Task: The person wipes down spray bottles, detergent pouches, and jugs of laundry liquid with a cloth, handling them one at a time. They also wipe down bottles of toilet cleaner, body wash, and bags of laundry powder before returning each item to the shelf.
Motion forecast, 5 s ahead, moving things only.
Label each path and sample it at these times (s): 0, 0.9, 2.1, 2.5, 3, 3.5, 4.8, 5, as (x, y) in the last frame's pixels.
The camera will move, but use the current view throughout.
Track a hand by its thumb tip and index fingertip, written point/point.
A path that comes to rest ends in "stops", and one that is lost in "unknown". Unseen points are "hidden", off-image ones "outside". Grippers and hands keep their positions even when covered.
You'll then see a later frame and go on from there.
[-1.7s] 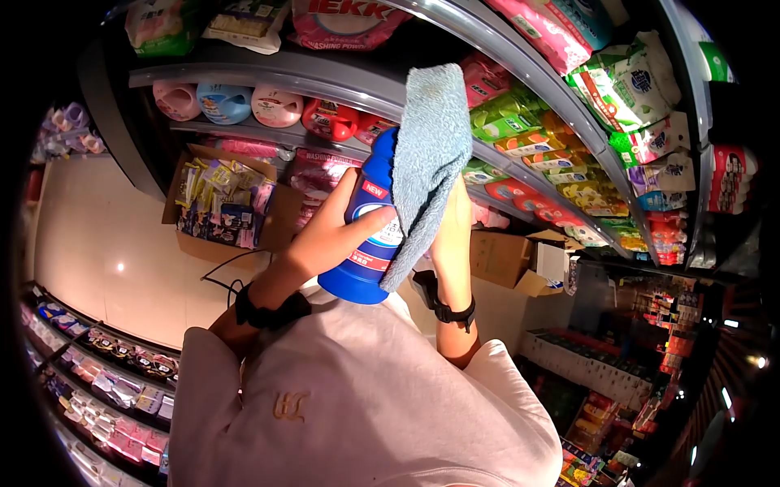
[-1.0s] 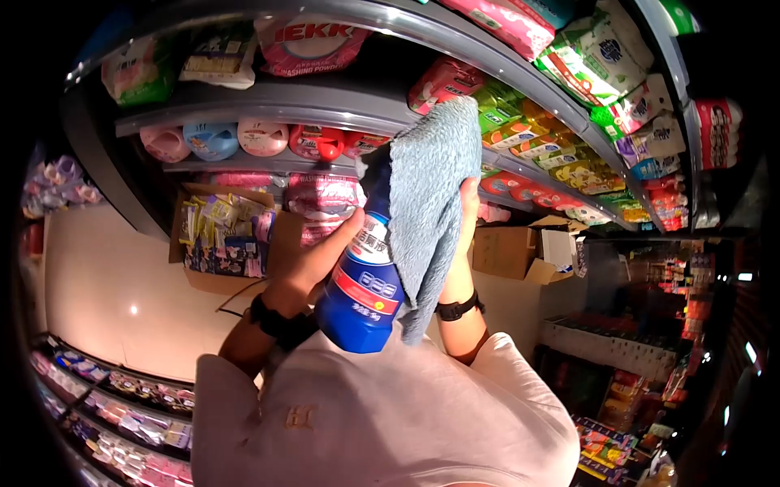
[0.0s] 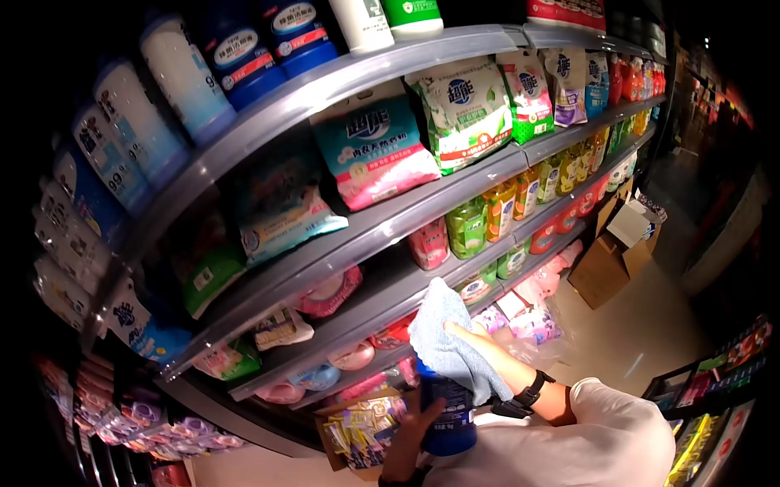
blue toilet cleaner bottle with orange-red cap: (444, 399) (374, 272) (455, 290) (438, 309) (444, 282) (474, 311) (288, 3) (287, 5)
light blue cleaning cloth: (451, 345) (446, 297) (502, 304) (493, 324) (476, 278) (502, 334) (507, 275) (500, 283)
left hand: (435, 394)/(440, 385) (420, 302)/(388, 277) (407, 235)/(423, 236) (403, 261)/(404, 249) (474, 236)/(437, 218) (558, 268)/(512, 226) outside outside
right hand: (446, 322)/(432, 317) (485, 318)/(453, 270) (498, 277)/(477, 293) (496, 316)/(466, 314) (471, 314)/(473, 275) (491, 300)/(460, 299) (488, 291)/(482, 281) (490, 300)/(482, 294)

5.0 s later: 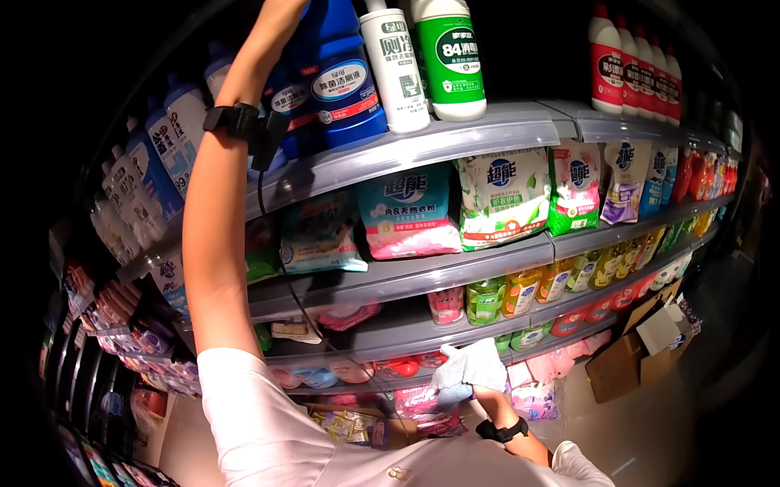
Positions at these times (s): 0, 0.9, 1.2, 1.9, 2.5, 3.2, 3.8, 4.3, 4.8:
blue toilet cleaner bottle with orange-red cap: (338, 71) (297, 108) (297, 108) hidden hidden hidden hidden hidden hidden
light blue cleaning cloth: (469, 369) (406, 424) (381, 445) outside (192, 484) (160, 430) (131, 369) (132, 356) (133, 353)
pink pump bottle: hidden hidden hidden (105, 317) (105, 317) (105, 317) (105, 317) (110, 306) (94, 328)
left hand: outside (420, 434)/(406, 424) (376, 464)/(371, 461) outside (188, 481)/(186, 482) (156, 429)/(155, 425) (112, 343)/(107, 337) (112, 302)/(111, 299) (98, 324)/(92, 320)
right hand: (453, 380)/(450, 372) (405, 405)/(387, 412) (377, 455)/(373, 445) outside outside (177, 438)/(178, 432) (131, 355)/(130, 356) (129, 354)/(132, 349) (132, 351)/(134, 343)

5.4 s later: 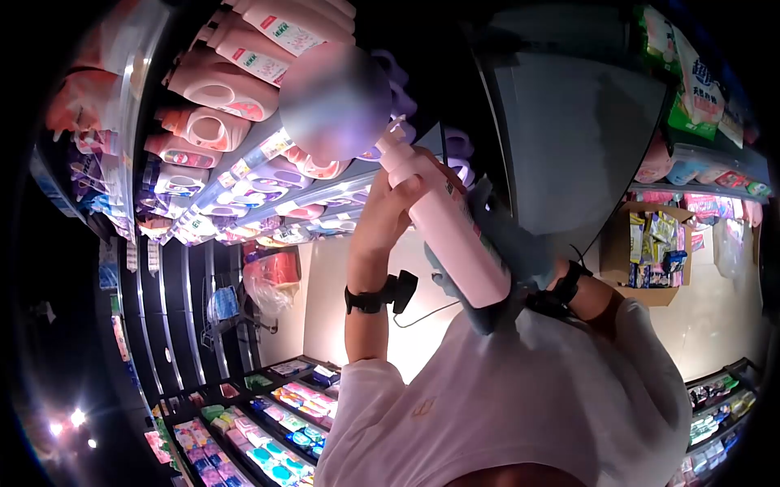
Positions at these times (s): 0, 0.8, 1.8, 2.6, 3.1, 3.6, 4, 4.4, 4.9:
light blue cleaning cloth: (506, 250) (534, 172) (545, 180) (539, 217) (517, 219) (521, 222) (515, 198) (519, 194) (478, 229)
pink pump bottle: (447, 223) (500, 198) (512, 189) (500, 222) (480, 242) (480, 247) (491, 203) (488, 179) (416, 210)
left hand: (416, 179)/(433, 164) (481, 262)/(450, 232) (490, 255)/(461, 221) (477, 279)/(466, 231) (432, 264)/(466, 252) (438, 285)/(472, 263) (502, 259)/(458, 213) (443, 234)/(430, 217) (409, 190)/(416, 180)
right hand: (470, 198)/(447, 211) (507, 172)/(505, 138) (527, 186)/(512, 142) (544, 192)/(528, 176) (481, 240)/(455, 206) (478, 227)/(457, 201) (496, 205)/(479, 172) (523, 167)/(495, 159) (459, 215)/(437, 229)

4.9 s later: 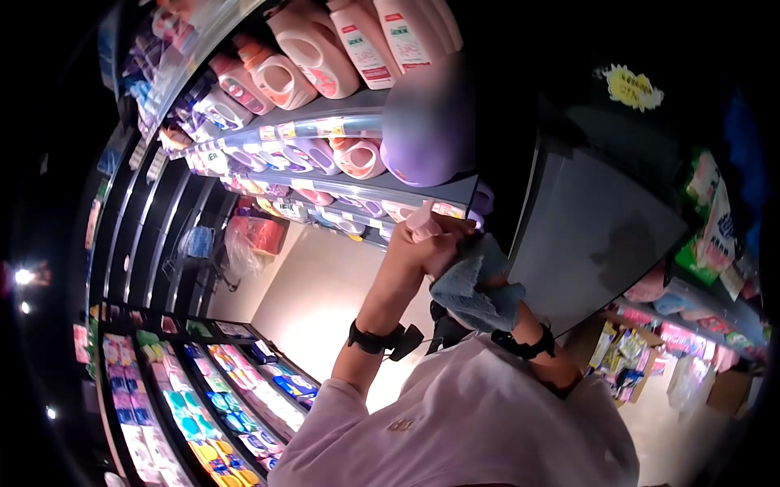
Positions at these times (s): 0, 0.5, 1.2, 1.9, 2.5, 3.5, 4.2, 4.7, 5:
light blue cleaning cloth: (478, 286) (496, 285) (445, 267) (436, 217) (369, 240) (324, 231) (335, 247) (342, 256) (311, 262)
pink pump bottle: (439, 250) (441, 252) (333, 48) (343, 55) (335, 76) stops
pale peach laundry liquid jug with orange cap: (280, 79) (280, 79) (280, 79) (280, 79) (274, 77) (224, 150) (300, 241) (322, 232) (310, 257)
left hand: (446, 233)/(453, 226) (410, 179)/(425, 187) (330, 14)/(324, 4) (315, 25)/(300, 24) (286, 54)/(291, 63) (199, 165)/(207, 166) (272, 218)/(273, 228) (290, 256)/(289, 239) (282, 254)/(297, 244)
right hand: (468, 268)/(443, 271) (476, 256)/(478, 250) (420, 256)/(429, 262) (413, 222)/(426, 201) (359, 251)/(372, 234) (323, 211)/(322, 192) (311, 235)/(319, 222) (325, 228)/(330, 225) (317, 242)/(321, 237)

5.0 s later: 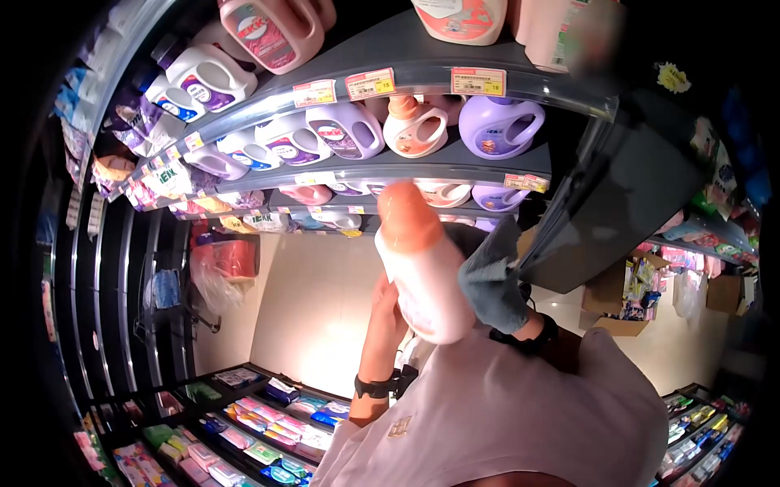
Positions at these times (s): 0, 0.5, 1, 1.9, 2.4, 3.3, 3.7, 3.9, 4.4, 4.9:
light blue cleaning cloth: (492, 278) (469, 282) (484, 286) (488, 282) (501, 269) (499, 255) (478, 290) (491, 289) (513, 312) (417, 281)
pale peach laundry liquid jug with orange cap: (424, 270) (417, 318) (430, 326) (436, 321) (436, 310) (416, 301) (406, 257) (415, 253) (457, 261) (436, 227)
left hand: (403, 280)/(406, 258) (407, 322)/(419, 309) (438, 324)/(449, 311) (435, 319)/(453, 314) (413, 298)/(433, 282) (385, 272)/(415, 257) (344, 255)/(370, 225) (350, 273)/(368, 236) (412, 267)/(392, 235) (462, 267)/(435, 244)
right hand: (492, 247)/(499, 239) (433, 274)/(424, 252) (450, 270)/(440, 247) (452, 295)/(440, 279) (472, 256)/(465, 235) (482, 254)/(482, 232) (446, 307)/(446, 253) (463, 296)/(465, 246) (473, 282)/(478, 235) (441, 281)/(443, 237)

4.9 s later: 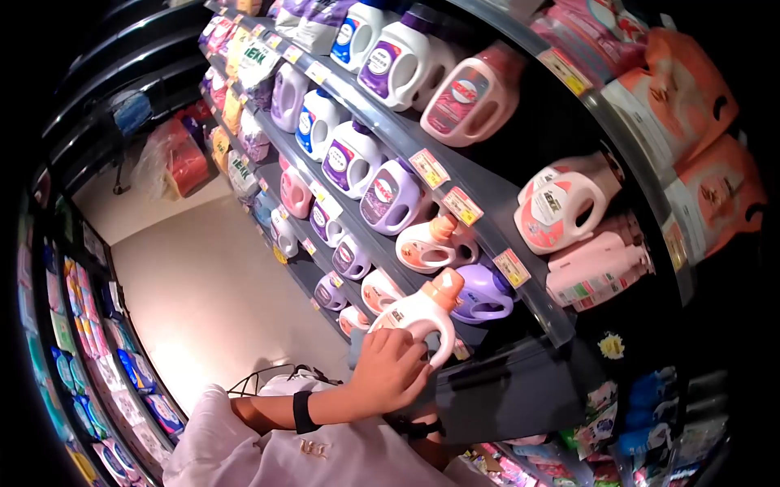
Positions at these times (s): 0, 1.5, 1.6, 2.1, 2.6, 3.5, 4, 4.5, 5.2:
light blue cleaning cloth: (358, 348) (465, 349) (460, 342) (432, 362) (444, 334) (499, 366) (457, 292) (366, 254) (249, 222)
pale peach laundry liquid jug with orange cap: (414, 326) (421, 357) (415, 351) (412, 319) (453, 253) (520, 164) stops
left hand: (425, 365)/(423, 338) (415, 380)/(411, 371) (410, 371)/(407, 365) (392, 320)/(396, 330) (461, 268)/(446, 262) (522, 124)/(518, 136) (452, 329)/(453, 313) (352, 274)/(346, 275) (292, 277)/(294, 269)
right hand: (378, 363)/(402, 335) (450, 355)/(456, 333) (434, 359)/(442, 330) (462, 341)/(449, 319) (477, 315)/(474, 309) (528, 375)/(523, 351) (464, 309)/(451, 295) (363, 265)/(351, 256) (254, 227)/(260, 211)

